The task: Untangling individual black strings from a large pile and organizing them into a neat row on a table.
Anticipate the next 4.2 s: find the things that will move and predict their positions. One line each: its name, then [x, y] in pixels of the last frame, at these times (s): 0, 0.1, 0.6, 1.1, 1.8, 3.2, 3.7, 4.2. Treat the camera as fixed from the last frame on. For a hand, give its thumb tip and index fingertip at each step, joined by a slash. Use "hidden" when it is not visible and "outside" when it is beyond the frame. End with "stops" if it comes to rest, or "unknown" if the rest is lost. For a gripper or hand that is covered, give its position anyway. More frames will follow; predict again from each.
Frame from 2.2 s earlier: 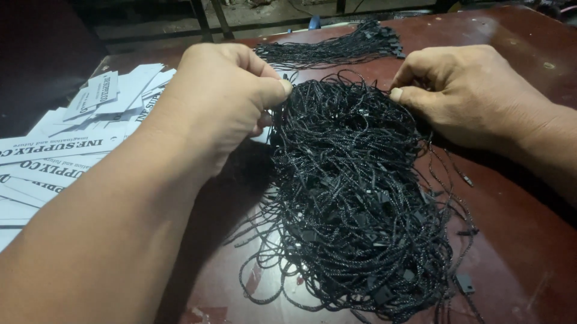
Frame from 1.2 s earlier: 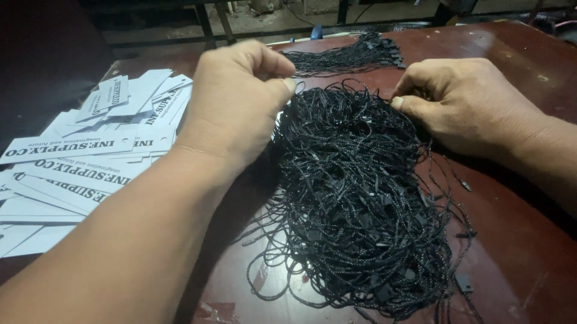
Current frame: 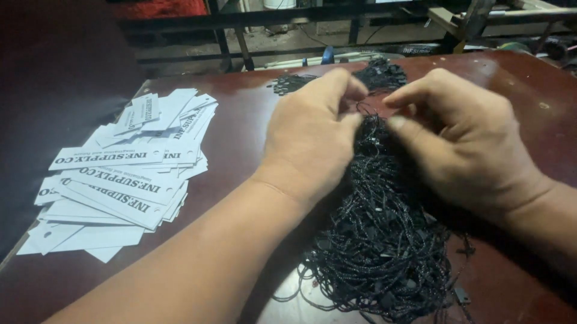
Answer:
tangled pile of black strings: [377, 221] [377, 221] [377, 221] [377, 221] [377, 221] [371, 200] [367, 200] [360, 201]
black tag string: hidden hidden [381, 129] [385, 115] [385, 95] [381, 103] [385, 98] [377, 91]
left hand: [351, 118]/[364, 104] [363, 122]/[370, 105] [380, 123]/[383, 122] [368, 124]/[361, 137] [326, 105]/[320, 122] [337, 78]/[328, 91] [328, 97]/[318, 112] [294, 87]/[284, 96]
right hand: [390, 123]/[390, 111] [374, 141]/[377, 123] [377, 140]/[385, 135] [405, 107]/[406, 116] [443, 87]/[445, 97] [414, 92]/[412, 103] [438, 89]/[438, 101] [449, 87]/[443, 94]

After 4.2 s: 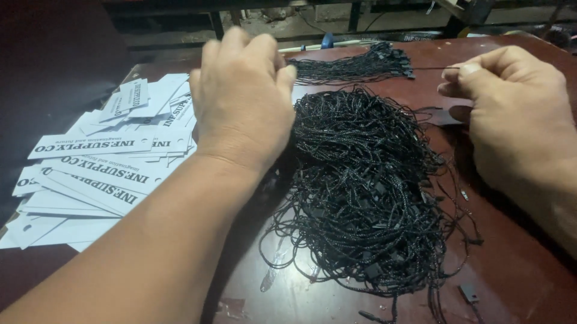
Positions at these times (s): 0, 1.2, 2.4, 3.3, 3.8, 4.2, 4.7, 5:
black tag string: [379, 71] [344, 82] [347, 74] hidden hidden hidden hidden hidden
left hand: [290, 67]/[280, 76] [263, 78]/[261, 94] [269, 64]/[272, 71] [321, 76]/[300, 106] [343, 117]/[323, 106] [341, 115]/[324, 112] [339, 114]/[321, 107] [339, 113]/[319, 101]
right hand: [456, 66]/[449, 74] [420, 79]/[422, 95] [428, 62]/[423, 55] [395, 123]/[401, 123] [398, 119]/[396, 121] [398, 94]/[401, 97] [396, 99]/[405, 105] [406, 90]/[404, 86]

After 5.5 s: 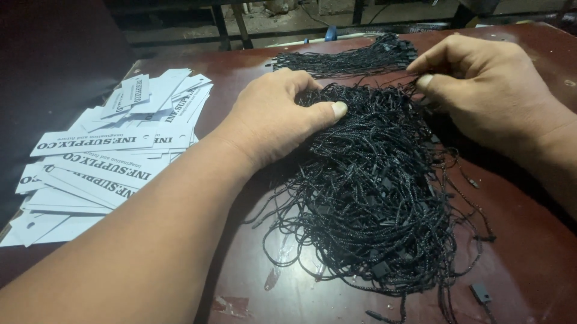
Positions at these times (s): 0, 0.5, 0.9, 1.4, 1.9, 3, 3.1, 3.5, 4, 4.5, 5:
black tag string: [401, 85] [404, 85] [402, 83] [407, 83] [406, 85] [407, 84] [407, 82] [410, 78] [405, 79] [395, 84] [389, 62]
left hand: [344, 105]/[323, 94] [344, 106]/[322, 93] [343, 107]/[323, 96] [343, 106]/[322, 96] [343, 106]/[322, 95] [343, 106]/[322, 94] [344, 105]/[321, 92] [342, 105]/[321, 95] [341, 100]/[323, 97] [373, 59]/[352, 10] [372, 65]/[362, 86]
right hand: [420, 81]/[412, 75] [418, 85]/[422, 68] [423, 75]/[420, 73] [434, 64]/[424, 61] [425, 78]/[412, 71] [420, 79]/[415, 68] [420, 76]/[419, 67] [437, 50]/[435, 52] [423, 71]/[434, 69] [396, 58]/[404, 56] [426, 42]/[420, 41]

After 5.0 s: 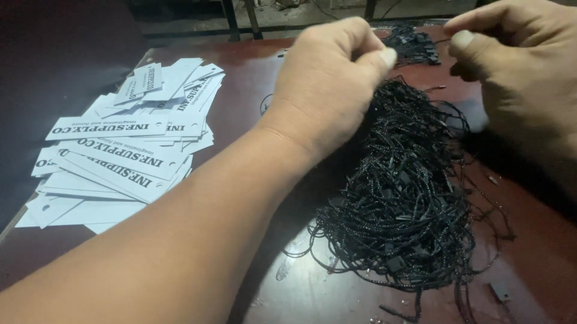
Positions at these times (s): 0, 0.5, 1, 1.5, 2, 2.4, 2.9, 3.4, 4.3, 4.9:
tangled pile of black strings: [389, 186] [389, 186] [389, 186] [391, 181] [389, 181] [388, 179] [387, 178] [378, 180] stops
black tag string: [410, 52] [391, 81] [399, 63] [393, 43] [408, 53] [404, 30] [412, 32] [387, 51] [369, 59] [368, 55]
left hand: [393, 55]/[382, 76] [349, 77]/[345, 88] [355, 64]/[345, 84] [343, 24]/[340, 42] [351, 70]/[352, 69] [340, 29]/[335, 9] [351, 43]/[339, 47] [297, 52]/[285, 72] [279, 62]/[291, 64] [285, 58]/[294, 59]
right hand: [450, 33]/[443, 31] [440, 68]/[437, 69] [458, 52]/[458, 52] [458, 50]/[455, 52] [478, 40]/[480, 38] [482, 37]/[481, 33] [496, 33]/[493, 28] [476, 45]/[478, 44] [449, 48]/[443, 65] [441, 43]/[441, 53]

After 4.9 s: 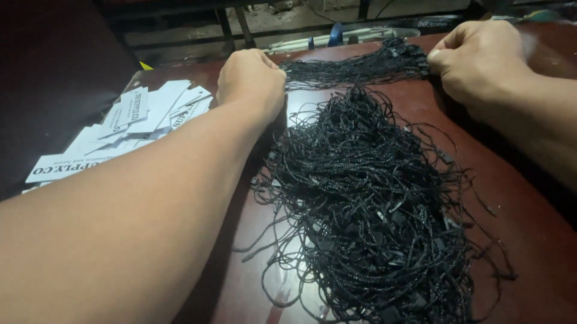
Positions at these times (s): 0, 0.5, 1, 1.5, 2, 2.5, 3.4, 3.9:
tangled pile of black strings: [368, 209] [368, 209] [368, 209] [368, 209] [368, 209] [380, 213] [384, 220] [387, 220]
black tag string: hidden hidden hidden hidden hidden hidden [396, 113] [409, 106]
left hand: [271, 78]/[281, 79] [261, 68]/[260, 80] [240, 47]/[226, 109] [263, 66]/[259, 108] [284, 95]/[278, 122] [361, 172]/[328, 115] [435, 142]/[405, 88] [404, 123]/[405, 123]
right hand: [432, 56]/[433, 66] [456, 52]/[447, 54] [448, 45]/[448, 52] [451, 50]/[451, 56] [450, 68]/[449, 69] [401, 127]/[400, 132] [402, 114]/[388, 112] [417, 86]/[416, 83]

